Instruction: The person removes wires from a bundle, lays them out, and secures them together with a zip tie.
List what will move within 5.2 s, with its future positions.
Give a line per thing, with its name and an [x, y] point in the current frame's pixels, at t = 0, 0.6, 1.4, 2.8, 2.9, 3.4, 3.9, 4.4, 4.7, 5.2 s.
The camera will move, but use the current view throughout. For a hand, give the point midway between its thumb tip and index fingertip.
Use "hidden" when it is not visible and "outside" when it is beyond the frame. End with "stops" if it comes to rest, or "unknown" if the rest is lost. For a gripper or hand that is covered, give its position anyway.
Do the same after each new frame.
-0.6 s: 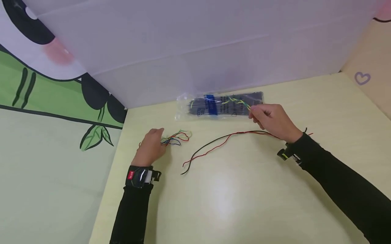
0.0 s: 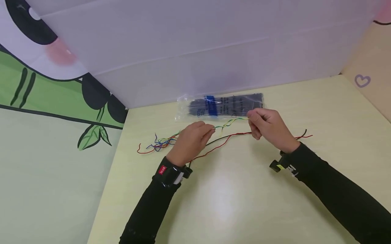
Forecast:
yellow-green striped wire: [229, 123] [230, 124] [228, 135] [233, 141] [236, 142] [242, 133] [243, 134] [240, 139] [236, 139] [236, 139]
yellow-green striped wire: [174, 136] [174, 136] [174, 136] [174, 136] [174, 136] [174, 136] [174, 136] [174, 136] [174, 136] [183, 132]
red wire: [164, 143] [164, 143] [164, 143] [164, 143] [164, 143] [164, 143] [164, 143] [164, 143] [164, 143] [181, 141]
blue wire: [161, 143] [161, 143] [161, 143] [161, 143] [161, 143] [161, 143] [161, 143] [161, 143] [161, 143] [173, 146]
left hand: [209, 130] [202, 134] [195, 137] [184, 139] [186, 143] [189, 140] [196, 148] [188, 148] [162, 138] [161, 143]
right hand: [244, 124] [240, 123] [254, 137] [268, 143] [273, 141] [291, 138] [286, 140] [281, 137] [275, 139] [231, 143]

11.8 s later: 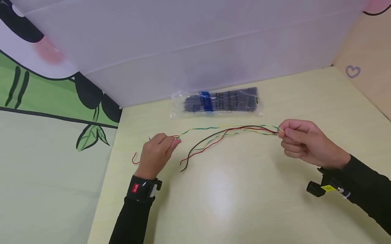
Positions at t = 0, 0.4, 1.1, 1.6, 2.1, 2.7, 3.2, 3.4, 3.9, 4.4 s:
yellow-green striped wire: [227, 127] [230, 129] [237, 122] [236, 131] [233, 132] stops
red wire: [136, 161] [136, 161] [136, 161] [136, 161] [172, 138] [198, 129] [207, 131] [211, 128] [212, 119] [200, 123]
blue wire: [155, 150] [155, 150] [155, 150] [155, 150] [172, 144] [198, 150] [205, 145] [206, 140] [202, 133] [173, 139]
left hand: [169, 143] [171, 142] [185, 145] [184, 148] [157, 145] [180, 139] [190, 141] [191, 139] [184, 147] [179, 139]
right hand: [277, 138] [284, 134] [285, 132] [283, 132] [269, 135] [203, 145] [212, 138] [217, 135] [226, 128] [215, 142]

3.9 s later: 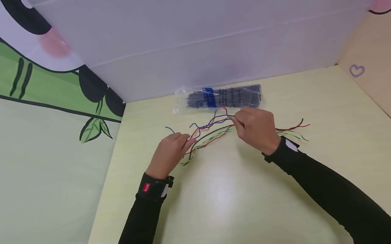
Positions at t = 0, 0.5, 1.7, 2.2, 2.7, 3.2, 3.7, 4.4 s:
red wire: [218, 111] [212, 114] [222, 115] [228, 106] [236, 109] [239, 104] [244, 118] [231, 109]
blue wire: [209, 123] [197, 125] [199, 128] [186, 119] [160, 127] [183, 130] [177, 130] [173, 121]
left hand: [187, 142] [182, 134] [183, 137] [163, 130] [134, 126] [161, 131] [159, 127] [155, 128]
right hand: [230, 124] [218, 137] [236, 118] [258, 105] [268, 103] [265, 100] [271, 111] [252, 118]

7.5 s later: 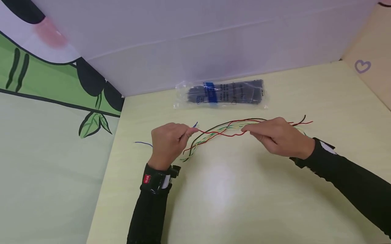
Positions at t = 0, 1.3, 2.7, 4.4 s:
red wire: [226, 135] [229, 116] [233, 113] [237, 126]
blue wire: [194, 126] [194, 126] [194, 126] [176, 134]
left hand: [186, 134] [173, 132] [174, 131] [162, 136]
right hand: [243, 133] [276, 118] [281, 112] [272, 125]

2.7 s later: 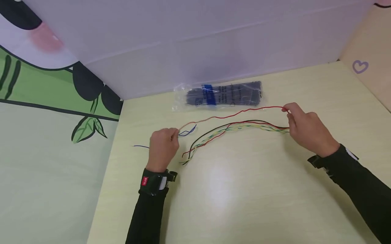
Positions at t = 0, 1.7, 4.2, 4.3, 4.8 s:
red wire: [232, 115] [236, 128] stops
blue wire: [186, 132] [175, 137] [214, 121] [224, 115] [213, 107]
left hand: [172, 134] [160, 139] [185, 134] [183, 134] [169, 121]
right hand: [280, 114] [271, 127] unknown

